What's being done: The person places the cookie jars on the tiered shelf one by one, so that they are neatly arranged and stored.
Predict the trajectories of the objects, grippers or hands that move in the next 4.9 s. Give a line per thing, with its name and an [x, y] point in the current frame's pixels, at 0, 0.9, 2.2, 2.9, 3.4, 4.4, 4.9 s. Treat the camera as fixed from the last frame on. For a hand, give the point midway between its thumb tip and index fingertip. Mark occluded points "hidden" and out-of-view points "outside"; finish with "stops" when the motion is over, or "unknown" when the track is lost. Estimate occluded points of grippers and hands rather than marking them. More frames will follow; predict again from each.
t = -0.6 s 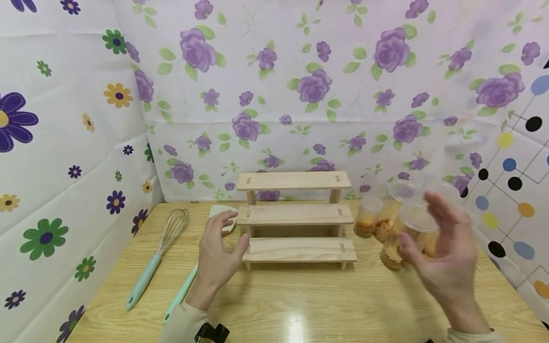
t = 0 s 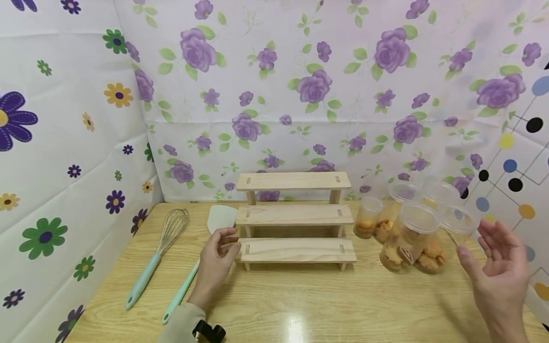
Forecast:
tall clear jar of golden cookies: [443, 240] [443, 240] [452, 236] [479, 214] [498, 187] [386, 152] [332, 148]
left hand: [237, 234] [241, 244] stops
right hand: [468, 236] [438, 246] [437, 245] [460, 225] [475, 199] [373, 166] [326, 162]

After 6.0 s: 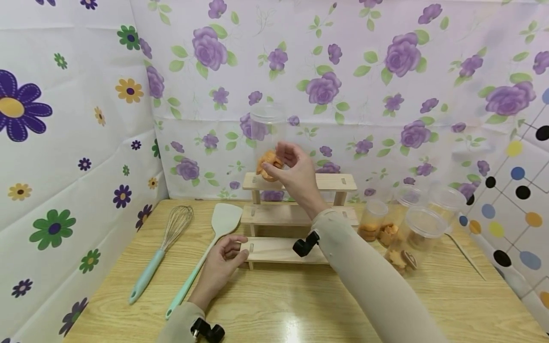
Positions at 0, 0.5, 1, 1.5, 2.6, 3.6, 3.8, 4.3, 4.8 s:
right hand: [267, 155] [262, 157] [265, 159] [273, 152] [364, 171] [439, 220] [434, 228] [412, 243] [404, 248]

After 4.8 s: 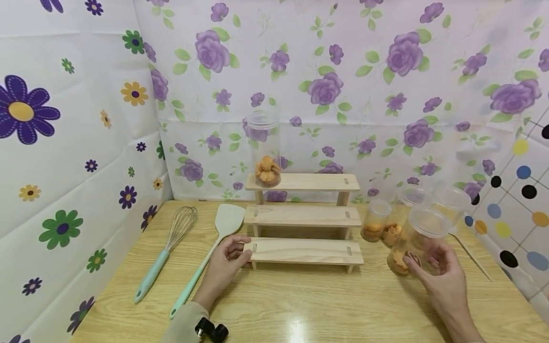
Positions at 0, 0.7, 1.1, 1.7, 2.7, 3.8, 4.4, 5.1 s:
tall clear jar with sandwich cookies: [415, 243] [417, 243] [417, 241] [410, 220] [371, 178] [320, 151] [304, 150] [303, 151]
right hand: [407, 248] [405, 249] [405, 247] [397, 230] [360, 186] [313, 161] [300, 157] [299, 159]

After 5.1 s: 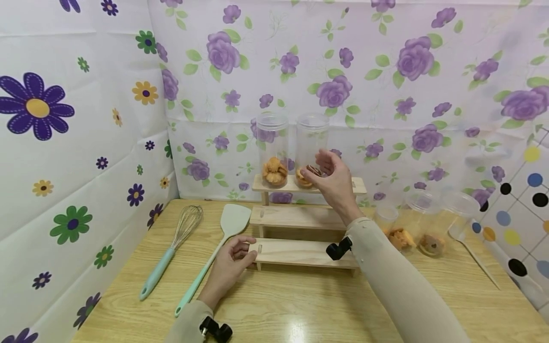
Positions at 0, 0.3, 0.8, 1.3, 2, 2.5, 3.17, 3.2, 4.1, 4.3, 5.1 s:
right hand: [306, 160] [309, 160] [329, 164] [346, 178] [385, 188] [428, 185] [490, 195] [489, 196] [448, 224] [440, 228] [436, 228]

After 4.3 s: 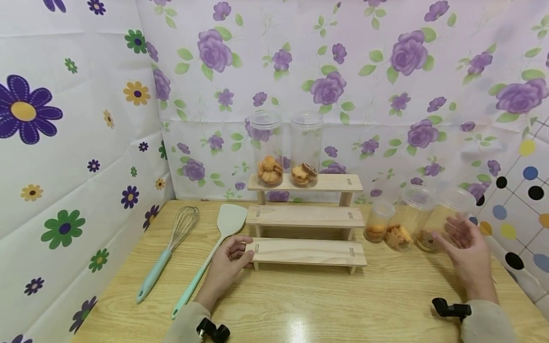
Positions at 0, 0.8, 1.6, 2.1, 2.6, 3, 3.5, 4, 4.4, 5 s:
tall clear jar with dark-chip cookies: [443, 220] [448, 221] [472, 199] [487, 184] [467, 181] [441, 175] [402, 171] [369, 160] [350, 152] [343, 151]
right hand: [437, 223] [433, 224] [453, 210] [466, 198] [449, 189] [423, 188] [387, 182] [358, 166] [343, 159] [338, 157]

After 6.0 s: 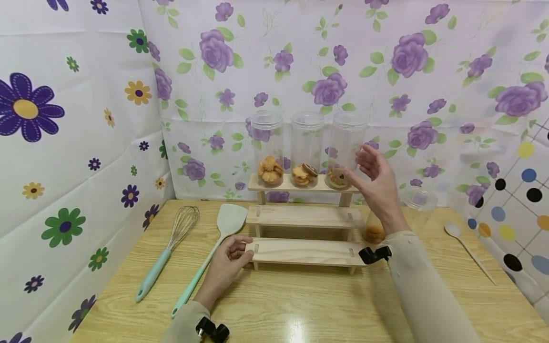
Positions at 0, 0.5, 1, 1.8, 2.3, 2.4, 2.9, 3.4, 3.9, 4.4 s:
right hand: [347, 158] [370, 163] [402, 179] [440, 187] [437, 199] [434, 201] [415, 214] [401, 221] stops

